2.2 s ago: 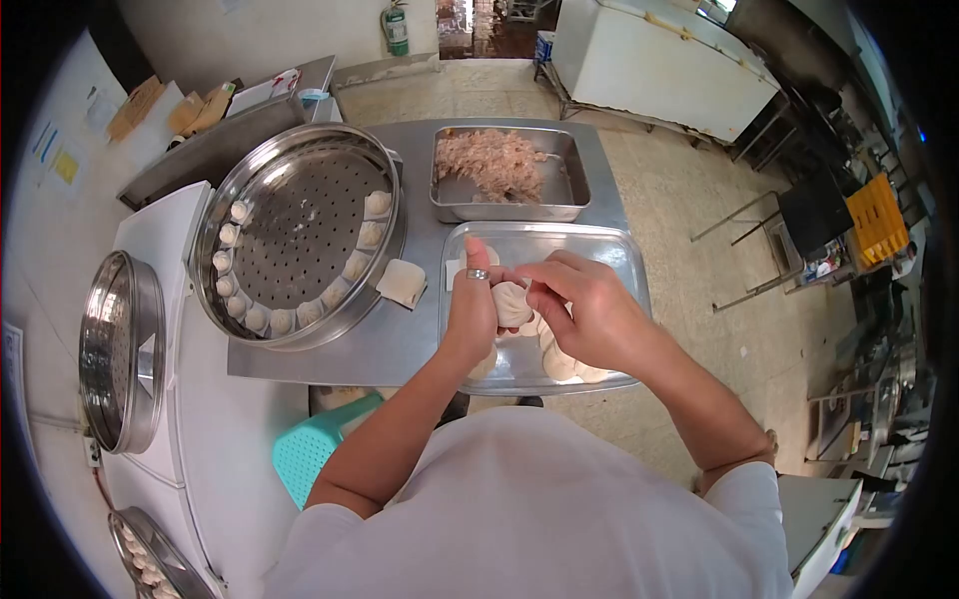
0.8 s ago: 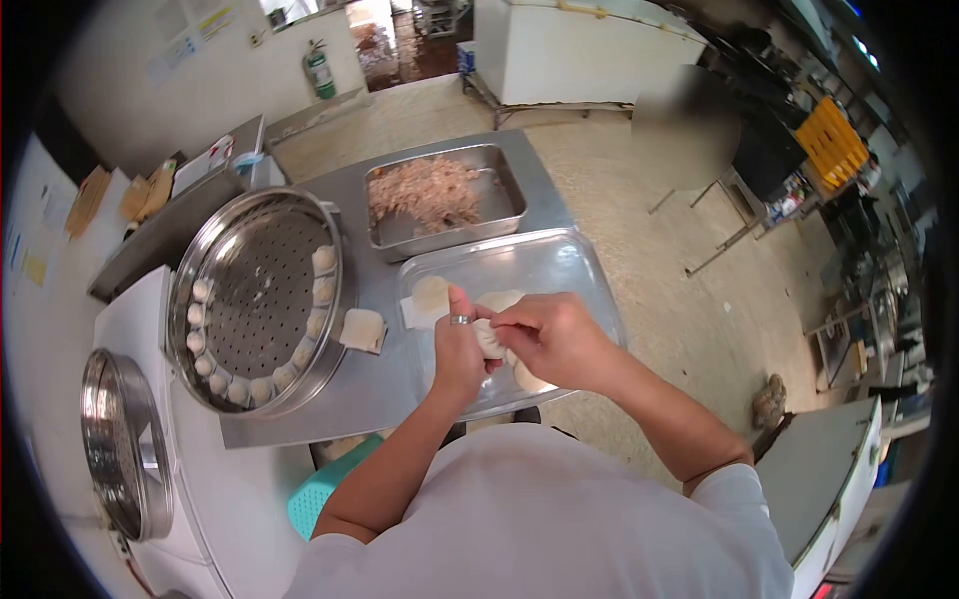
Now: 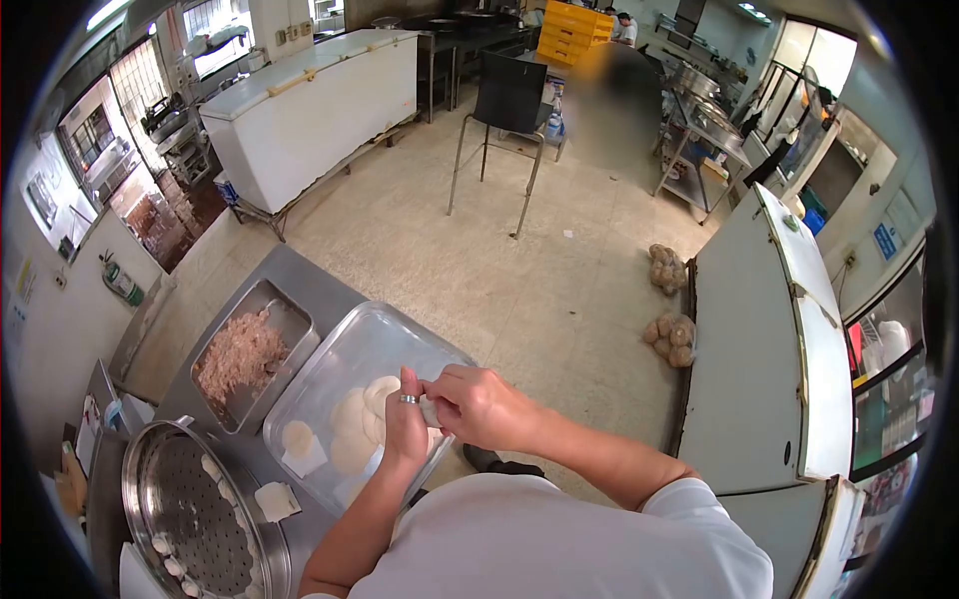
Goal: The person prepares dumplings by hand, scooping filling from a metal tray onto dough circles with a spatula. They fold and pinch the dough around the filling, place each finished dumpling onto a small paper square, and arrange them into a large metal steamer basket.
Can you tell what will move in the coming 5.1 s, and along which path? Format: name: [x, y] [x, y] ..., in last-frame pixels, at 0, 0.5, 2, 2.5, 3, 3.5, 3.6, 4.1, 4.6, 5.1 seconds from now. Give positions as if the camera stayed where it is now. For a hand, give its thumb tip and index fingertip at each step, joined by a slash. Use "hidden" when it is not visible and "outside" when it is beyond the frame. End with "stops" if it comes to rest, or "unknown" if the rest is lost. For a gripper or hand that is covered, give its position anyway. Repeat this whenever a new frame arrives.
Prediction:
pleated white dumpling: [430, 410] [421, 399] [377, 439] [353, 412] [294, 458] [260, 523] [270, 517] [330, 443] [341, 433] [340, 445]
left hand: [398, 367]/[442, 397] [373, 365]/[422, 380] [321, 410]/[378, 396] [308, 435]/[365, 395] [280, 482]/[311, 454] [263, 516]/[272, 501] [279, 514]/[279, 503] [336, 491]/[326, 486] [325, 483]/[316, 483] [326, 480]/[311, 473]
right hand: [443, 405]/[433, 397] [435, 405]/[421, 376] [395, 448]/[363, 423] [358, 427]/[332, 404] [279, 467]/[276, 456] [251, 519]/[255, 520] [261, 515]/[265, 513] [327, 450]/[326, 440] [337, 440]/[335, 431] [336, 454]/[334, 442]

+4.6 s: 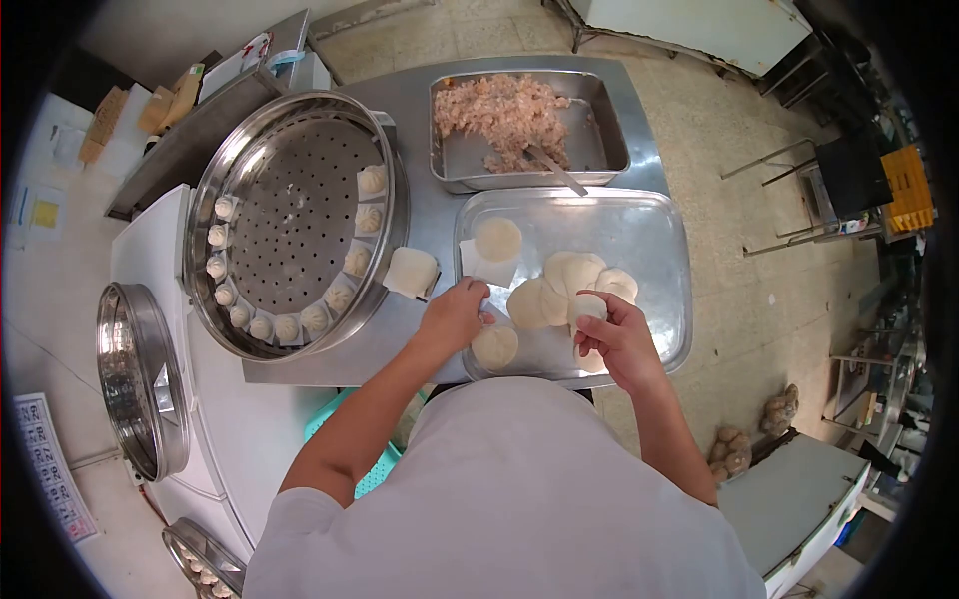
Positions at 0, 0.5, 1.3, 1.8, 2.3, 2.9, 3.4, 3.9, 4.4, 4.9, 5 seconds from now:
pleated white dumpling: [587, 311] [571, 318] [481, 305] [473, 308] [476, 308] [476, 301] [383, 302] [286, 246] [308, 230] [336, 160] [339, 157]
small white paper square: [496, 304] [492, 305] [467, 311] [458, 309] [462, 314] [463, 311] [379, 312] [285, 258] [305, 238] [333, 168] [335, 165]
left hand: [489, 312]/[481, 305] [488, 307]/[480, 286] [447, 329]/[461, 309] [447, 325]/[461, 301] [443, 331]/[456, 304] [434, 306]/[450, 303] [352, 300]/[382, 283] [253, 312]/[256, 295] [272, 312]/[268, 295] stops
right hand: [582, 318]/[576, 298] [563, 326]/[562, 305] [484, 318]/[483, 292] [481, 322]/[476, 300] [485, 323]/[483, 296] [478, 314]/[473, 285] [393, 316]/[379, 286] [298, 248]/[281, 238] [315, 234]/[311, 224] [341, 156]/[338, 154] [343, 152]/[339, 152]

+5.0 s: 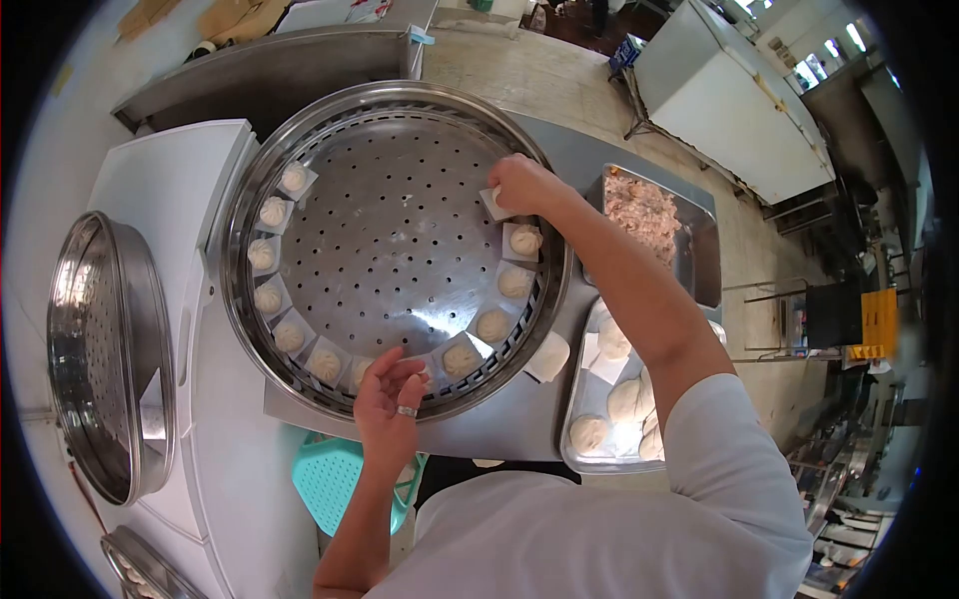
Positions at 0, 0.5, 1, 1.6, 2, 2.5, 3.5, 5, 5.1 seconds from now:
left hand: [413, 378]/[398, 350] [419, 379]/[402, 352] [419, 380]/[401, 352] [416, 379]/[401, 353] [416, 380]/[402, 354] [421, 386]/[410, 358] [686, 447]/[680, 434] [673, 456]/[667, 452] [676, 454]/[669, 451]
right hand: [507, 196]/[495, 189] [521, 198]/[507, 194] [515, 197]/[510, 190] [521, 241]/[524, 224] [523, 195]/[523, 187] [614, 201]/[618, 195] [681, 414]/[688, 409] [687, 446]/[679, 447] [686, 440]/[678, 441]

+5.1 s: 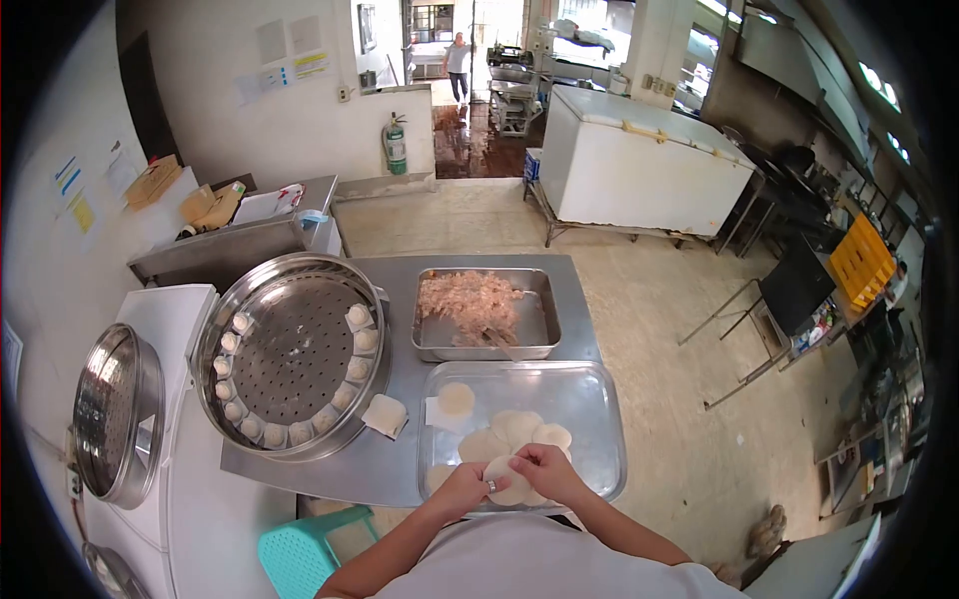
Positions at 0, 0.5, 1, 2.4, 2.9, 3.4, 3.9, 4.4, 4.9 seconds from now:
flat dough circle: [506, 479] [499, 460] [500, 461] [503, 451] [503, 447] [486, 456] [474, 463] [467, 458] [464, 460]
flat metal spatula: [501, 346] [501, 346] [501, 346] [501, 346] [501, 346] [499, 341] [509, 315] [513, 301] [506, 309]
left hand: [508, 477]/[510, 478] [493, 452]/[501, 450] [495, 452]/[501, 455] [500, 452]/[505, 440] [500, 451]/[504, 437] [487, 451]/[491, 448] [475, 458]/[478, 452] [463, 450]/[469, 450] [461, 450]/[467, 448]
right hand: [513, 461]/[514, 466] [510, 456]/[512, 457] [513, 450]/[513, 457] [514, 464]/[519, 471] [526, 452]/[524, 462] [503, 354]/[511, 348] [515, 330]/[518, 330] [534, 296]/[533, 297] [525, 309]/[526, 309]

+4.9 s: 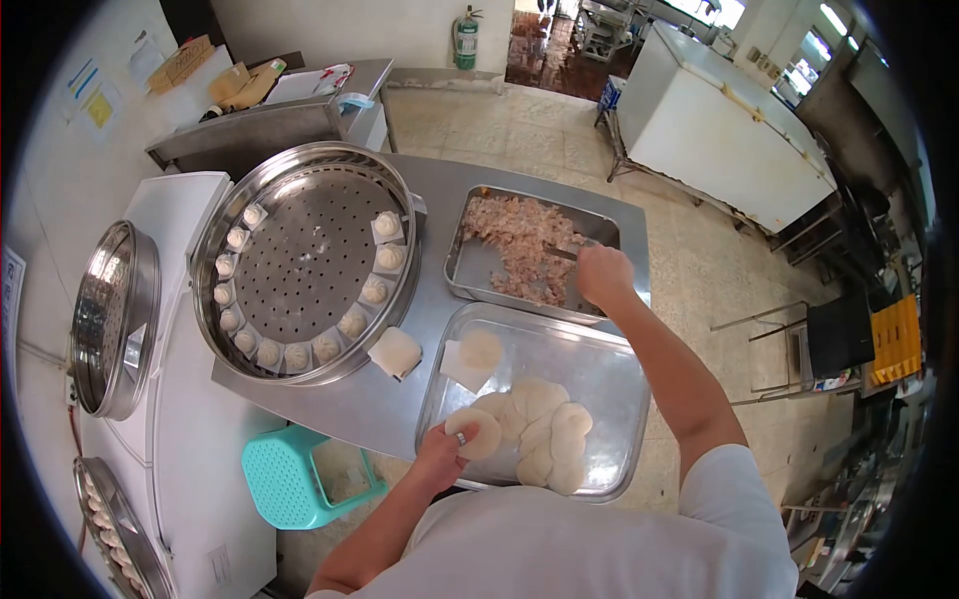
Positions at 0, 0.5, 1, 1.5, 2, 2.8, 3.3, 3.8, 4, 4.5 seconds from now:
flat dough circle: [474, 433] [472, 428] [470, 427] [473, 415] [505, 351] [489, 353] [484, 349] [478, 359] [458, 362] [455, 374]
flat metal spatula: [562, 253] [539, 263] [524, 287] [525, 280] [539, 355] [533, 376] [536, 371] [523, 372] [572, 311] [521, 291]
left hand: [473, 423]/[480, 417] [473, 418]/[480, 412] [467, 417]/[476, 412] [461, 390]/[482, 390] [479, 329]/[509, 323] [465, 331]/[491, 326] [460, 324]/[488, 323] [463, 337]/[486, 335] [457, 348]/[469, 342] [452, 362]/[467, 359]
right hand: [588, 269]/[589, 269] [562, 279]/[563, 272] [552, 286]/[545, 284] [550, 293]/[549, 295] [565, 393]/[553, 377] [570, 429]/[560, 409] [574, 415]/[561, 397] [576, 399]/[557, 387] [607, 340]/[595, 332] [567, 295]/[561, 293]

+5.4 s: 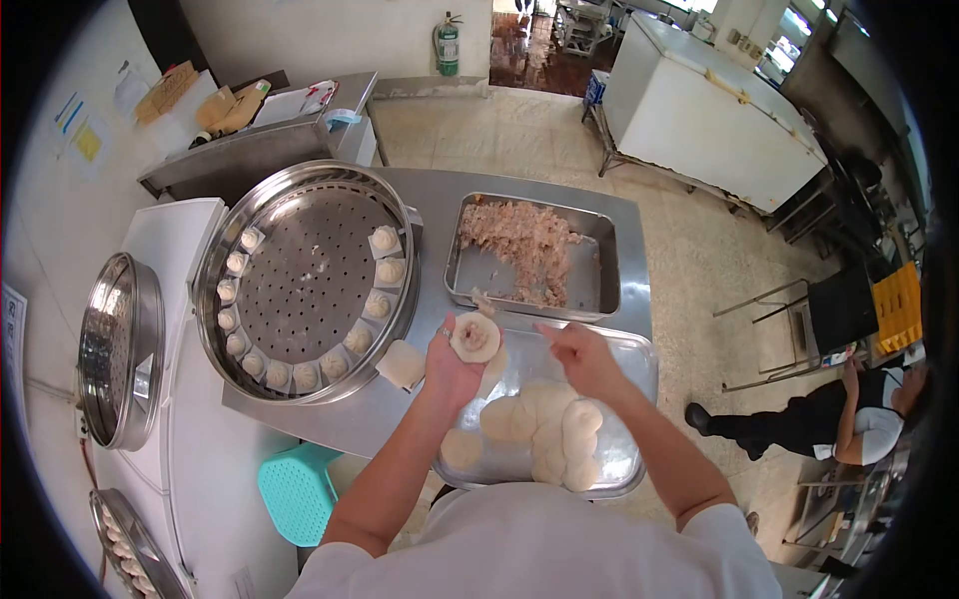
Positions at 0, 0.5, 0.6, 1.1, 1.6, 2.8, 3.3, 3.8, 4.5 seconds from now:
flat dough circle: [475, 337] [462, 334] [461, 339] [459, 344] [456, 343] [462, 320] [498, 309] [498, 302] [508, 340]
flat metal spatula: [517, 314] [542, 309] [535, 288] [516, 278] [505, 288] [506, 334] [535, 323] [575, 359] [547, 360]
left hand: [448, 315]/[478, 318] [457, 319]/[467, 318] [459, 326]/[468, 322] [461, 336]/[469, 331] [450, 333]/[466, 329] [430, 304]/[465, 298] [467, 291]/[498, 284] [470, 282]/[495, 279] [475, 303]/[515, 315]
right hand: [558, 351]/[538, 330] [584, 345]/[569, 325] [584, 315]/[568, 299] [554, 284]/[545, 283] [541, 287]/[527, 285] [560, 375]/[537, 351] [571, 369]/[557, 341] [593, 390]/[581, 374] [586, 393]/[574, 375]

